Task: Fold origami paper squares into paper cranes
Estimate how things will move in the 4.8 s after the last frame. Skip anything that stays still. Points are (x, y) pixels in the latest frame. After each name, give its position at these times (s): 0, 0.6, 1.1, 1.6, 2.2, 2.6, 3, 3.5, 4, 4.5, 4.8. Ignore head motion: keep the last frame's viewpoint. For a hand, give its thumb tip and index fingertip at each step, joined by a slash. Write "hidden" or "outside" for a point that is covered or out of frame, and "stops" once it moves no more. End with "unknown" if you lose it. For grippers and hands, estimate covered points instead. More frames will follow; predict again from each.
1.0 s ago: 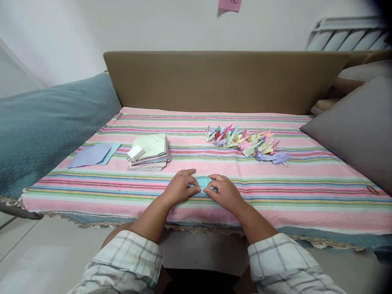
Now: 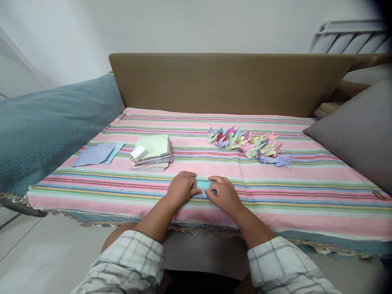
light blue folded origami paper: (203, 185) (201, 186) (207, 185) (208, 186) (211, 185) (211, 186) (212, 187) (213, 186) (213, 187) (210, 187) (210, 184)
left hand: (200, 193)/(194, 190) (182, 184)/(187, 183) (203, 205)/(212, 197) (204, 206)/(213, 199) (203, 206)/(213, 198) (203, 206)/(212, 197) (203, 207)/(214, 196) (203, 206)/(214, 196) (203, 207)/(212, 197) (204, 202)/(208, 196) (207, 195)/(212, 191)
right hand: (207, 191)/(210, 195) (207, 191)/(210, 196) (213, 188)/(213, 191) (216, 190)/(216, 193) (219, 189)/(221, 193) (218, 191)/(220, 194) (219, 191)/(222, 194) (230, 190)/(227, 187) (224, 192)/(220, 180) (223, 193)/(212, 188) (217, 190)/(212, 189)

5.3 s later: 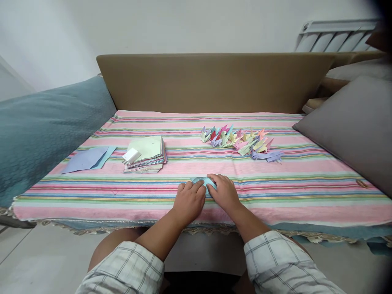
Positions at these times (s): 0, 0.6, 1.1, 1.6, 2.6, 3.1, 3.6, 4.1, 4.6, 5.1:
light blue folded origami paper: (205, 182) (201, 187) (201, 188) (200, 188) (197, 189) (198, 189) (196, 188) (196, 188) (197, 182) (207, 188)
left hand: (204, 194)/(204, 191) (196, 182)/(198, 181) (193, 184)/(196, 183) (188, 184)/(193, 184) (188, 183)/(187, 186) (191, 184)/(190, 182) (188, 183)/(189, 184) (185, 183)/(192, 183) (203, 204)/(208, 184) (206, 207)/(208, 189)
right hand: (210, 184)/(207, 176) (209, 184)/(204, 183) (211, 185)/(205, 184) (213, 187)/(205, 184) (212, 190)/(197, 183) (211, 190)/(197, 184) (211, 191)/(197, 186) (210, 191)/(197, 186) (207, 191)/(198, 186) (214, 189)/(211, 189)

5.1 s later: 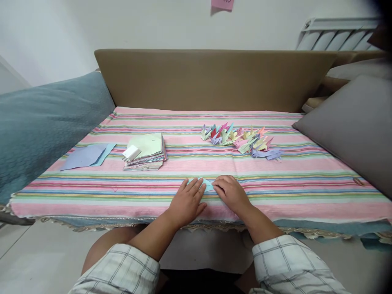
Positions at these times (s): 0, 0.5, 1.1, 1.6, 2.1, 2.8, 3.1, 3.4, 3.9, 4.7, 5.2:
light blue folded origami paper: (207, 185) (209, 185) (209, 185) (204, 181) (208, 185) (209, 185) (205, 182) (202, 186) (197, 183) (202, 184) (202, 183)
left hand: (206, 204)/(208, 186) (206, 205)/(208, 185) (206, 205)/(208, 185) (205, 204)/(208, 185) (206, 203)/(208, 185) (206, 204)/(207, 185) (206, 204)/(207, 184) (205, 205)/(203, 179) (193, 205)/(187, 175) (197, 214)/(203, 193) (198, 215)/(203, 192)
right hand: (215, 186)/(212, 186) (219, 185)/(214, 186) (218, 194)/(214, 184) (206, 201)/(204, 183) (208, 197)/(212, 176) (214, 201)/(215, 188) (205, 205)/(205, 184) (200, 207)/(203, 182) (200, 212)/(199, 188) (211, 203)/(210, 190) (217, 191)/(214, 186)

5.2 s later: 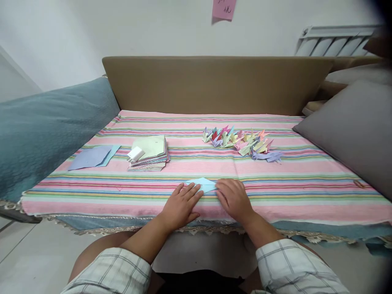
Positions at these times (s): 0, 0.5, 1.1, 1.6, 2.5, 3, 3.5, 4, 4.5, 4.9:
left hand: (200, 215)/(204, 193) (195, 191)/(195, 185) (201, 190)/(200, 190) (200, 187)/(197, 190) (194, 188)/(199, 185) (195, 189)/(202, 188) (202, 202)/(209, 193) (207, 204)/(205, 189) (190, 193)/(200, 191) (195, 193)/(199, 190)
right hand: (218, 191)/(215, 186) (212, 190)/(205, 190) (207, 191)/(206, 190) (207, 186)/(208, 189) (210, 186)/(207, 183) (211, 186)/(205, 182) (212, 185)/(205, 183) (214, 189)/(204, 187) (209, 192)/(205, 190) (205, 192)/(204, 191)

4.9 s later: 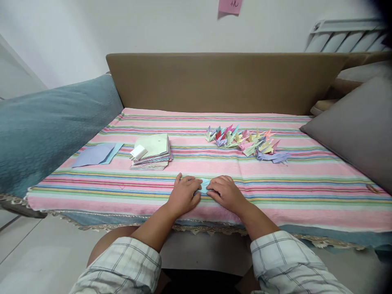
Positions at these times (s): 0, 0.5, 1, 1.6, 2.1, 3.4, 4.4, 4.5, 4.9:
left hand: (198, 193)/(202, 190) (203, 190)/(201, 192) (202, 188)/(199, 192) (197, 189)/(205, 190) (196, 193)/(206, 192) (201, 186)/(202, 186) (208, 208)/(210, 189) stops
right hand: (208, 192)/(207, 191) (207, 187)/(210, 190) (209, 186)/(211, 189) (213, 186)/(210, 186) (207, 199)/(201, 187) (207, 191)/(204, 186) (211, 185)/(213, 188) stops

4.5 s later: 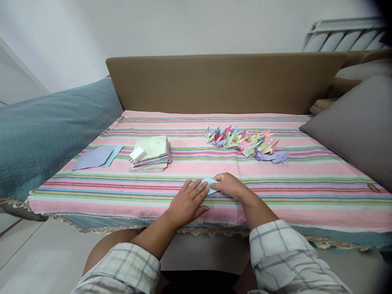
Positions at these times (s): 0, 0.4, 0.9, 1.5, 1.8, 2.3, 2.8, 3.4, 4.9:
left hand: (208, 209)/(211, 190) (208, 208)/(210, 189) (208, 207)/(212, 191) (207, 194)/(206, 193) (206, 192)/(203, 193) (205, 189)/(201, 193) (205, 191)/(202, 192) (203, 192)/(209, 191) (206, 201)/(209, 196)
right hand: (211, 186)/(213, 189) (210, 184)/(211, 187) (218, 192)/(212, 192) (213, 192)/(214, 194) (213, 190)/(213, 193) (213, 188)/(215, 193) (213, 189)/(213, 187) (215, 189)/(211, 186) (218, 189)/(210, 187)

